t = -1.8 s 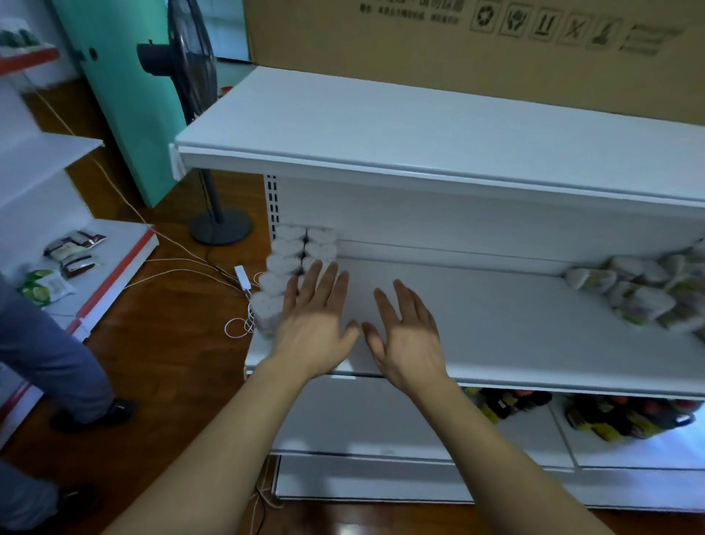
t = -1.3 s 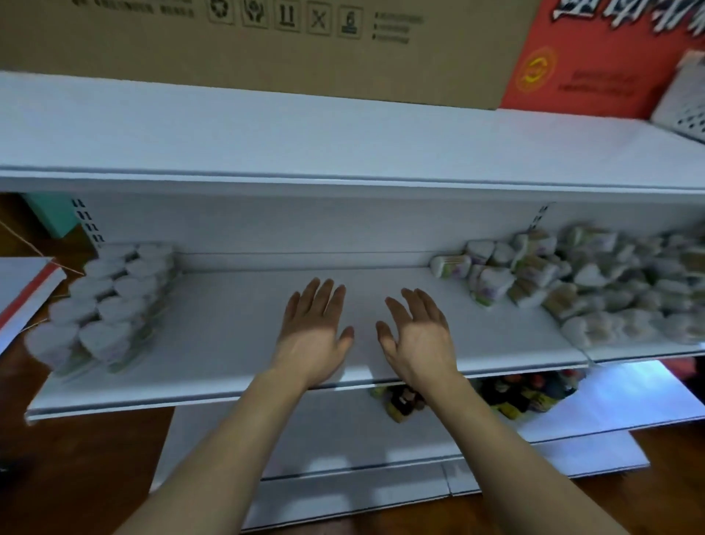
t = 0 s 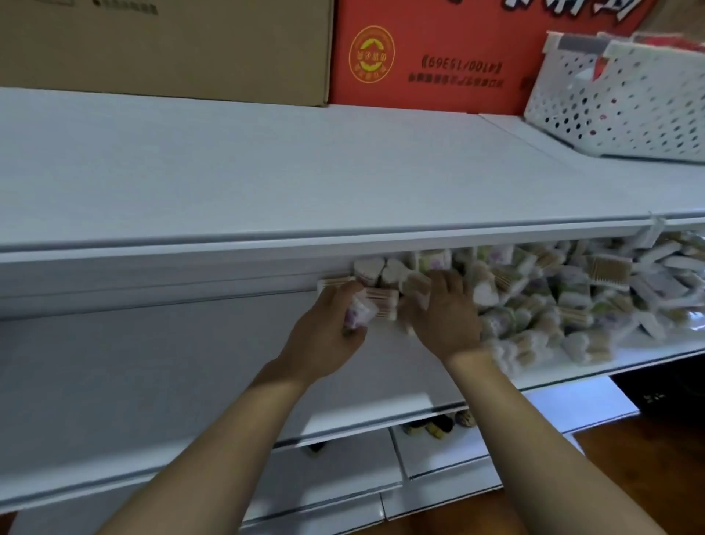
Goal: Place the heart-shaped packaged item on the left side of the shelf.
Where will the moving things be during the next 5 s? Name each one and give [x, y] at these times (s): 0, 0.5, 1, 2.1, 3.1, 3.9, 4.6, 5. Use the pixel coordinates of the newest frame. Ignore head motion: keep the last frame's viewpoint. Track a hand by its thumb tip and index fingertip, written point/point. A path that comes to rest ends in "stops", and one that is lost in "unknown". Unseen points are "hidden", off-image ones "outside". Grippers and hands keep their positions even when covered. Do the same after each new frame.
heart-shaped cotton swab box: [371, 307] [342, 313] [258, 346] outside outside outside outside outside
heart-shaped cotton swab box: [418, 288] [399, 300] [308, 330] outside hidden outside stops
left hand: [359, 329]/[360, 287] [346, 334]/[329, 297] [268, 361]/[234, 314] outside outside outside outside [131, 343]/[125, 294]
right hand: [411, 300]/[431, 287] [404, 315]/[418, 275] [301, 346]/[307, 304] outside/[9, 331] outside outside outside/[10, 308] [191, 342]/[223, 309]

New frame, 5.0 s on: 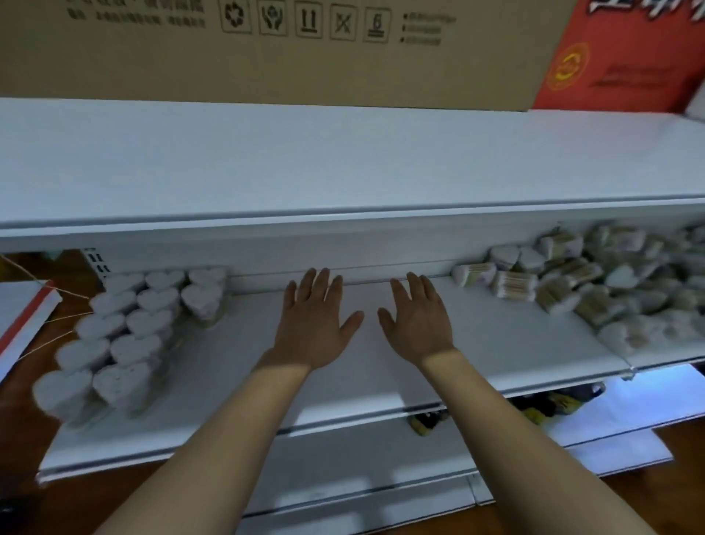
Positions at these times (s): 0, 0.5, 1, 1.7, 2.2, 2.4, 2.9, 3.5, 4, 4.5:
heart-shaped cotton swab box: [475, 275] [471, 274] [477, 297] [449, 290] [482, 297] [459, 300] [324, 341] [139, 363] [130, 348] [154, 336]
heart-shaped cotton swab box: [514, 286] [514, 286] [514, 286] [492, 297] [509, 311] [485, 314] [366, 337] [208, 338] [201, 324] [198, 321]
left hand: [359, 309]/[337, 271] [458, 301]/[427, 274] [473, 311]/[463, 278] [462, 300]/[441, 288] [500, 305]/[478, 273] [483, 308]/[455, 267] [345, 350]/[316, 313] [156, 372]/[121, 326] [138, 364]/[105, 310] [161, 350]/[134, 300]
right hand: [383, 313]/[400, 287] [483, 293]/[478, 271] [481, 301]/[474, 281] [501, 313]/[500, 292] [511, 307]/[506, 293] [487, 303]/[479, 287] [372, 335]/[359, 306] [202, 351]/[207, 319] [200, 342]/[206, 322] [196, 311]/[196, 294]

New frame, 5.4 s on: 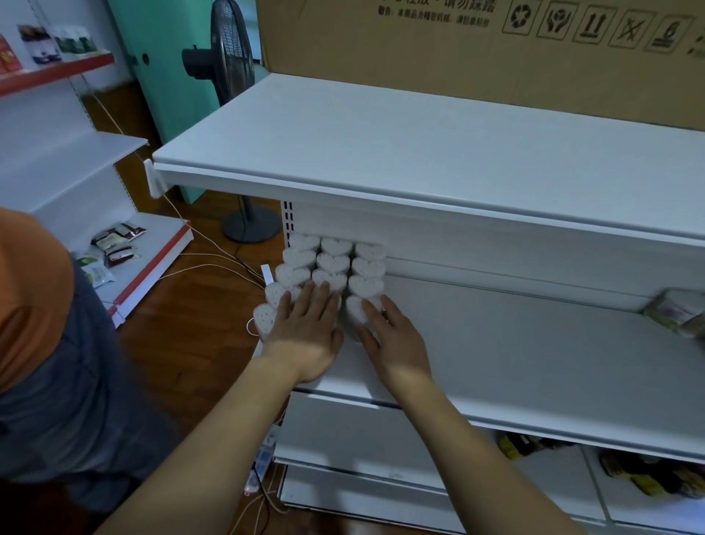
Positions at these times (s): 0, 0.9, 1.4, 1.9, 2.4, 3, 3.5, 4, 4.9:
heart-shaped cotton swab box: outside outside outside outside outside outside outside [615, 444] [353, 342]
heart-shaped cotton swab box: outside outside outside outside outside outside outside [692, 432] [387, 352]
left hand: [340, 322]/[336, 286] [433, 325]/[413, 282] [672, 383]/[631, 330] outside outside outside outside [604, 440]/[593, 428] [348, 331]/[341, 304]
right hand: [362, 325]/[366, 310] [436, 337]/[450, 313] [673, 398]/[686, 371] outside outside outside outside [692, 441]/[701, 407] [387, 368]/[381, 340]

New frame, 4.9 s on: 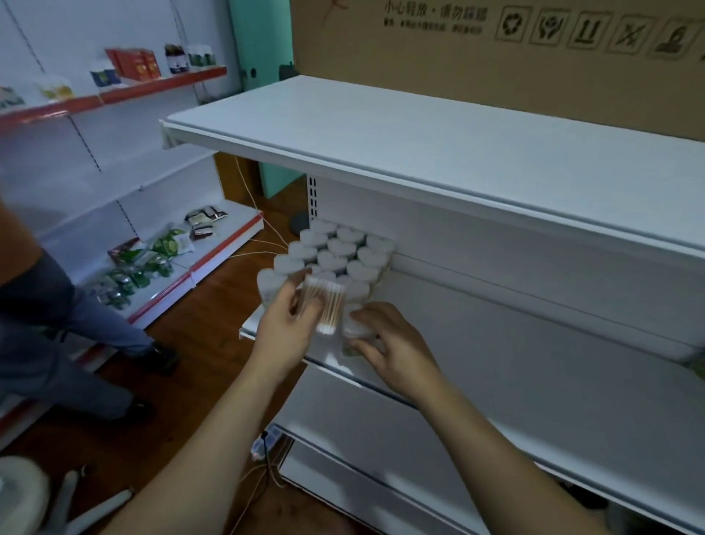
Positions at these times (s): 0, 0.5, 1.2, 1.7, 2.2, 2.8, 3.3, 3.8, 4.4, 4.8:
heart-shaped cotton swab box: [321, 304] [293, 295] [336, 289] [412, 284] [403, 274] [404, 260] stops
heart-shaped cotton swab box: [359, 328] [342, 322] stops
left hand: [318, 295]/[318, 271] [301, 290]/[297, 267] [334, 276]/[343, 263] [367, 269]/[370, 273] [374, 307]/[373, 263] [378, 308]/[373, 263] [397, 298]/[390, 269] [517, 360]/[504, 318] outside outside
right hand: [354, 340]/[356, 315] [349, 332]/[344, 311] [353, 294]/[364, 259] [408, 284]/[425, 270] [411, 309]/[416, 268] [405, 295]/[416, 251] [433, 318]/[449, 284] [530, 370]/[546, 341] outside outside

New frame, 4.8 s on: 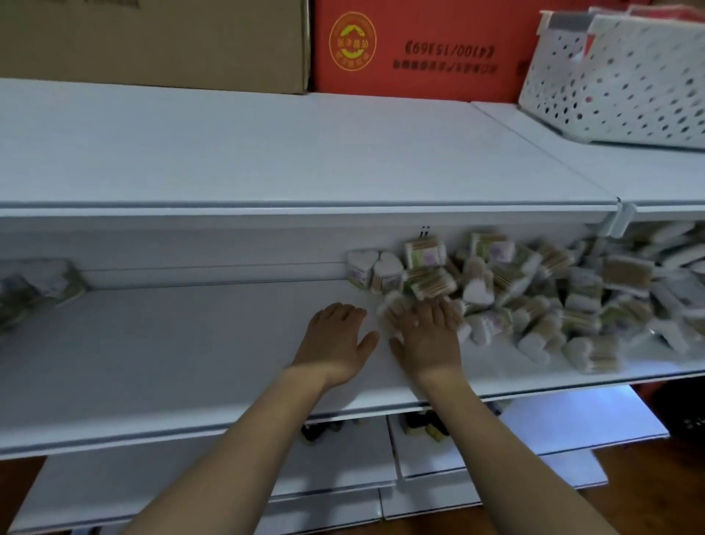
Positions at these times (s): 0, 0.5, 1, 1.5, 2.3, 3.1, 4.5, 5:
heart-shaped cotton swab box: [398, 311] [360, 313] [329, 322] [320, 332] [79, 387] outside outside outside
heart-shaped cotton swab box: [387, 272] [387, 272] [386, 270] [386, 296] [144, 412] outside [32, 298] [33, 295]
left hand: [374, 328]/[363, 304] [362, 295]/[348, 298] [328, 302]/[312, 299] [317, 313]/[305, 310] [96, 362]/[95, 359] outside outside outside
right hand: [399, 356]/[403, 322] [406, 299]/[397, 285] [392, 288]/[385, 269] [379, 308]/[380, 283] [156, 338]/[133, 375] outside [48, 323]/[35, 281] outside

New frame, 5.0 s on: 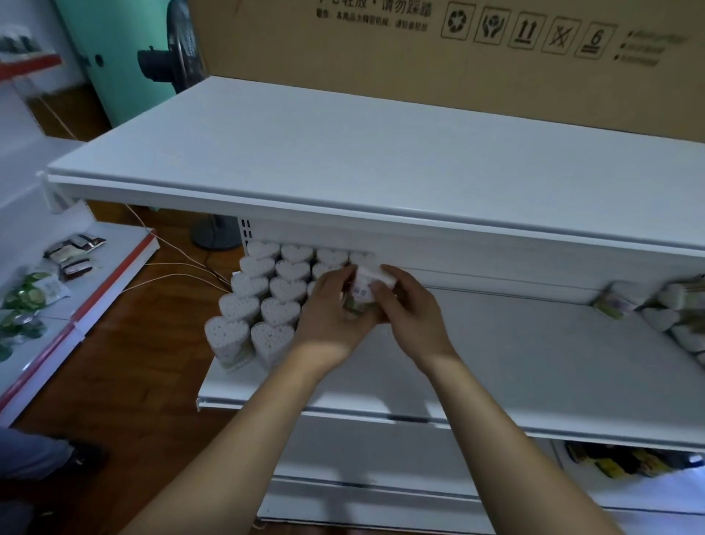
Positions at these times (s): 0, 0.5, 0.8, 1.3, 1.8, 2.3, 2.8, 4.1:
heart-shaped cotton swab box: [367, 288] [391, 294] [361, 315] [359, 303] [367, 307] [376, 312] stops
heart-shaped cotton swab box: [622, 299] [622, 299] [622, 299] [622, 299] [622, 299] [622, 299] [622, 299] [640, 330]
left hand: [377, 301]/[355, 265] [388, 315]/[356, 263] [361, 333]/[338, 289] [355, 338]/[338, 291] [425, 326]/[403, 282] [676, 390]/[634, 337] [654, 342]/[623, 308] [635, 358]/[632, 305]
right hand: [377, 284]/[380, 268] [391, 298]/[400, 277] [363, 335]/[367, 309] [356, 332]/[361, 292] [427, 340]/[441, 303] [683, 402]/[689, 366] [649, 334]/[663, 297] [655, 339]/[653, 315]

